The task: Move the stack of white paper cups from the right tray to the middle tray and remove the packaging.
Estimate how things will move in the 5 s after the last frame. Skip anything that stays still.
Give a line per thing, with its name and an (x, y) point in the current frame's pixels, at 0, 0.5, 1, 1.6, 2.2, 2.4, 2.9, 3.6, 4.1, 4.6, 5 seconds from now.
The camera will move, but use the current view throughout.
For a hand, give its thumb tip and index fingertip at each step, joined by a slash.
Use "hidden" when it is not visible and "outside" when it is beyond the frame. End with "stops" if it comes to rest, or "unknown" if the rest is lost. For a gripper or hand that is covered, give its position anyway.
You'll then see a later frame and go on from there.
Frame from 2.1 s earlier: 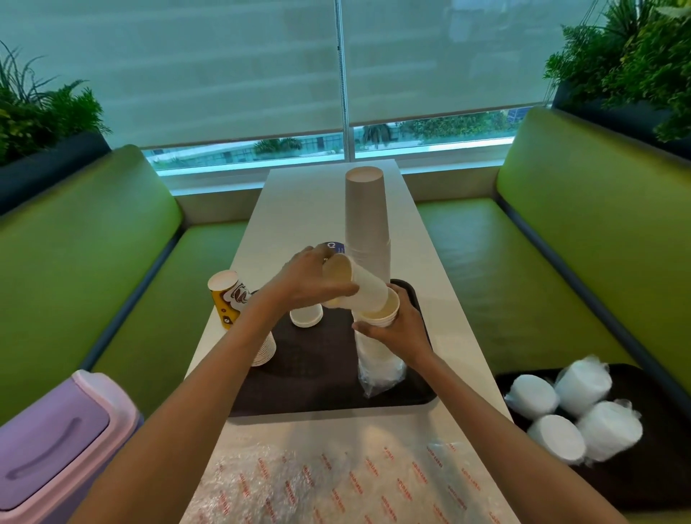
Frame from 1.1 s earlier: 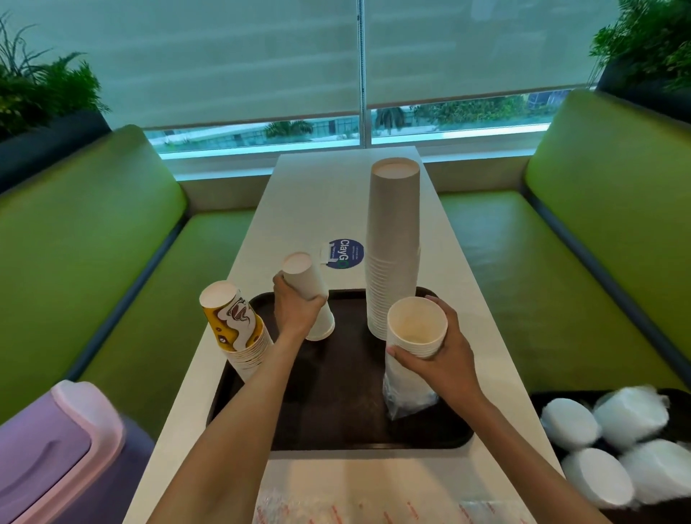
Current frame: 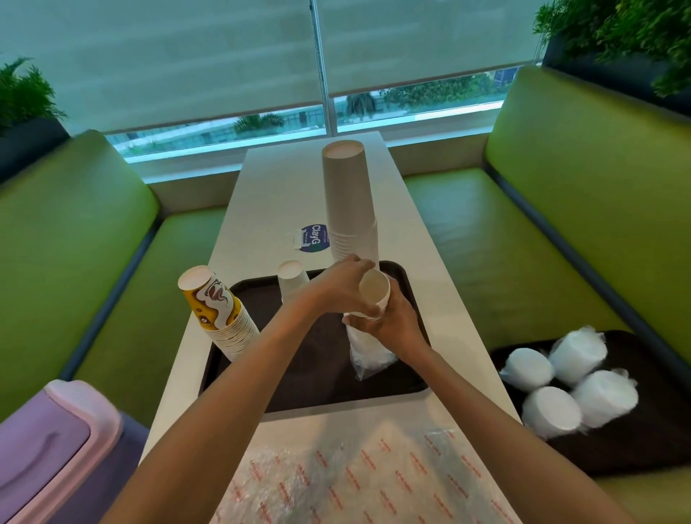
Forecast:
white paper cup: (371, 292) (370, 282) (349, 272) (302, 252) (290, 262) (294, 273) (292, 274) (292, 274) (292, 274) hidden hidden
white paper cup: hidden hidden hidden hidden hidden hidden (370, 295) (360, 279) (325, 295) (272, 236) (293, 267)
left hand: (380, 309)/(376, 259) (382, 289)/(371, 245) (356, 263)/(338, 230) (325, 274)/(300, 260) (309, 277)/(273, 261) (303, 271)/(263, 256) (382, 312)/(373, 262) (368, 274)/(351, 239) (330, 316)/(322, 293) (298, 250)/(259, 233) (310, 271)/(263, 252)

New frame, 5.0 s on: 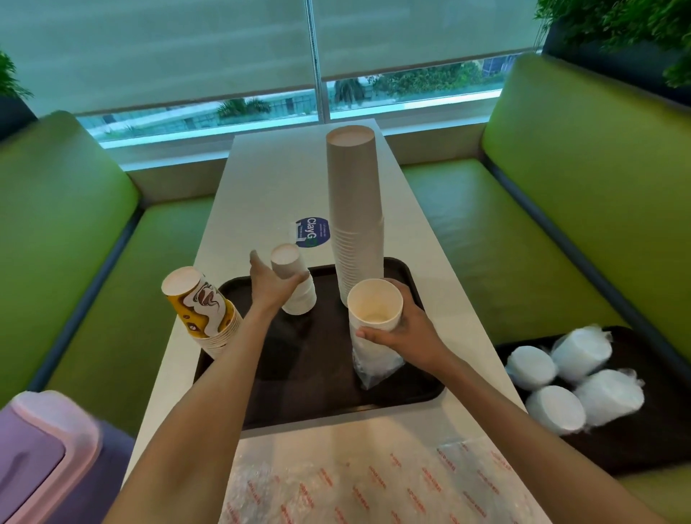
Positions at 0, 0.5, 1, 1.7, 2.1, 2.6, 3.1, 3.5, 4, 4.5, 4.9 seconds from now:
white paper cup: hidden hidden (383, 307) (341, 306) (274, 236) (288, 255) (291, 269) (291, 269) (291, 269) (291, 269) hidden
white paper cup: hidden hidden hidden hidden hidden hidden hidden (373, 310) (373, 301) (339, 314) (296, 251)
left hand: (308, 271)/(256, 250) (377, 302)/(364, 262) (389, 324)/(381, 275) (336, 324)/(321, 293) (303, 257)/(260, 235) (310, 268)/(268, 248) (353, 275)/(349, 259) (388, 329)/(373, 275) (395, 308)/(367, 270) (337, 323)/(321, 298) (311, 275)/(293, 266)
right hand: (356, 332)/(379, 279) (351, 334)/(374, 282) (351, 329)/(377, 281) (354, 335)/(376, 283) (353, 340)/(375, 285) (352, 339)/(374, 284) (347, 341)/(371, 285) (346, 339)/(370, 291) stops

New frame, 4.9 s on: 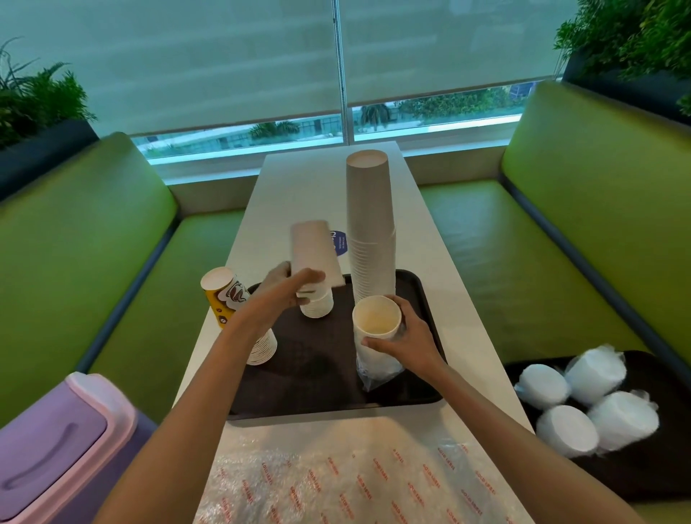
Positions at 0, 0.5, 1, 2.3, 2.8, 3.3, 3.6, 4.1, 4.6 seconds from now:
white paper cup: (316, 255) (290, 236) (301, 243) (310, 269) (310, 269) (310, 269) (310, 269) (310, 269) hidden
white paper cup: hidden hidden hidden (381, 316) (381, 321) (383, 317) (385, 315) (357, 315) (296, 243)
left hand: (328, 275)/(313, 269) (315, 253)/(274, 236) (320, 262)/(283, 245) (392, 333)/(382, 292) (394, 331)/(378, 294) (396, 331)/(379, 299) (403, 323)/(380, 292) (357, 320)/(342, 288) (313, 260)/(289, 253)
right hand: (361, 342)/(383, 297) (359, 342)/(381, 297) (360, 343)/(382, 297) (359, 347)/(382, 306) (359, 361)/(381, 325) (354, 338)/(382, 306) (354, 339)/(381, 310) (355, 342)/(383, 303) (357, 346)/(384, 304)

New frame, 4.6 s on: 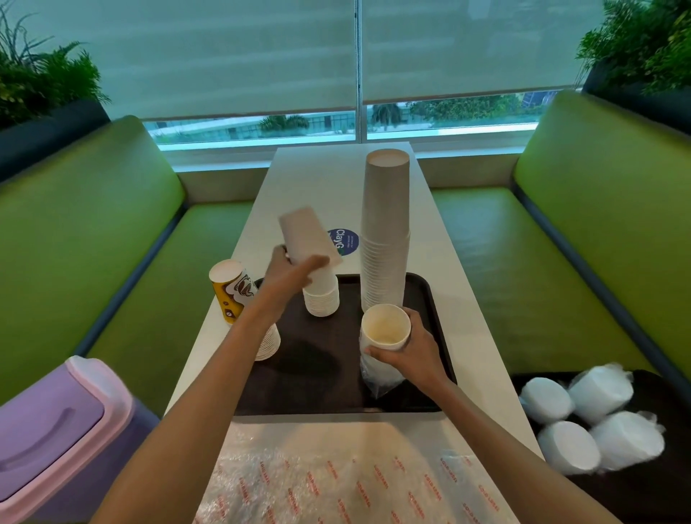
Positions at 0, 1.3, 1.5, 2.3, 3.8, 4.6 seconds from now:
white paper cup: (309, 240) (320, 264) (320, 264) (320, 264) (320, 264) hidden
white paper cup: hidden (392, 323) (397, 325) (399, 328) (359, 318) (318, 254)
left hand: (326, 259)/(301, 249) (401, 337)/(396, 292) (397, 347)/(398, 294) (406, 342)/(391, 300) (353, 339)/(346, 314) (331, 266)/(287, 242)

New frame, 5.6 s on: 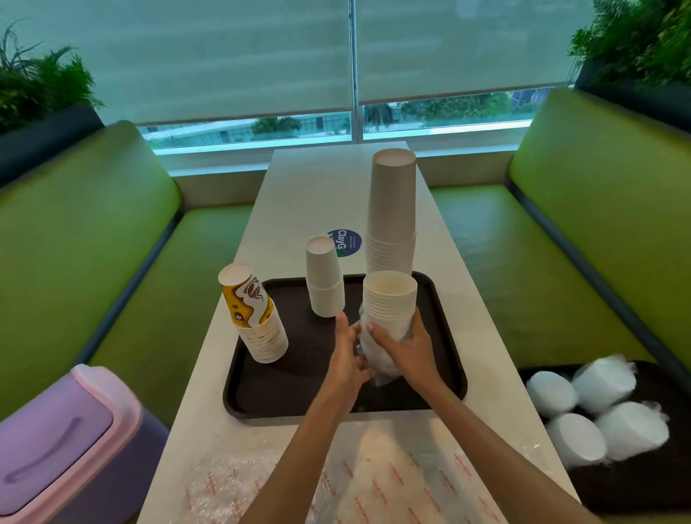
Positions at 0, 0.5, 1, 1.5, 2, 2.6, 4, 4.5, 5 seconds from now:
stack of white paper cups in clear plastic sleeve: (387, 323) (388, 326) (386, 345) (390, 354) (399, 360) (412, 348) (381, 344) (387, 348) (408, 343)
white paper cup: hidden hidden hidden (373, 310) (377, 293) (354, 282) (323, 256) stops
white paper cup: hidden hidden hidden hidden hidden hidden (371, 303) (374, 296) (357, 286)
left hand: (342, 312)/(365, 317) (347, 317)/(371, 324) (393, 298)/(382, 287) (386, 318)/(379, 308) (390, 284)/(375, 284) (363, 307)/(354, 286) (384, 307)/(376, 287) (391, 294)/(374, 286) (365, 299)/(351, 278)
right hand: (366, 326)/(393, 301) (369, 327)/(390, 305) (368, 345)/(382, 326) (367, 365)/(398, 288) (379, 361)/(417, 291) (390, 341)/(427, 284) (359, 347)/(383, 292) (370, 352)/(393, 293) (389, 332)/(416, 285)

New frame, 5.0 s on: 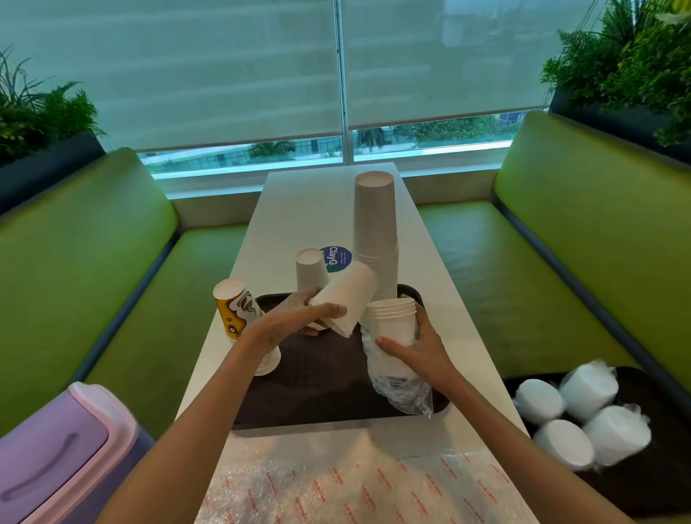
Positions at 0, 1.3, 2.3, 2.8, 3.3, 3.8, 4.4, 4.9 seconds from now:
stack of white paper cups in clear plastic sleeve: (393, 350) (371, 349) (374, 356) (393, 351) (388, 344) (391, 349) (382, 352) (373, 363)
white paper cup: (343, 297) (312, 266) (312, 266) (312, 266) (312, 266) hidden hidden hidden
white paper cup: hidden hidden (363, 306) (348, 298) (296, 215) (307, 249) (313, 263) (313, 263)
left hand: (350, 308)/(339, 290) (331, 261)/(320, 245) (377, 296)/(367, 299) (347, 310)/(346, 300) (319, 235)/(284, 212) (321, 270)/(290, 251) (325, 245)/(304, 224) (380, 335)/(376, 313)
right hand: (374, 339)/(399, 295) (352, 341)/(375, 310) (356, 356)/(375, 310) (378, 334)/(393, 306) (374, 326)/(386, 301) (378, 330)/(391, 302) (360, 337)/(381, 306) (353, 362)/(364, 324)

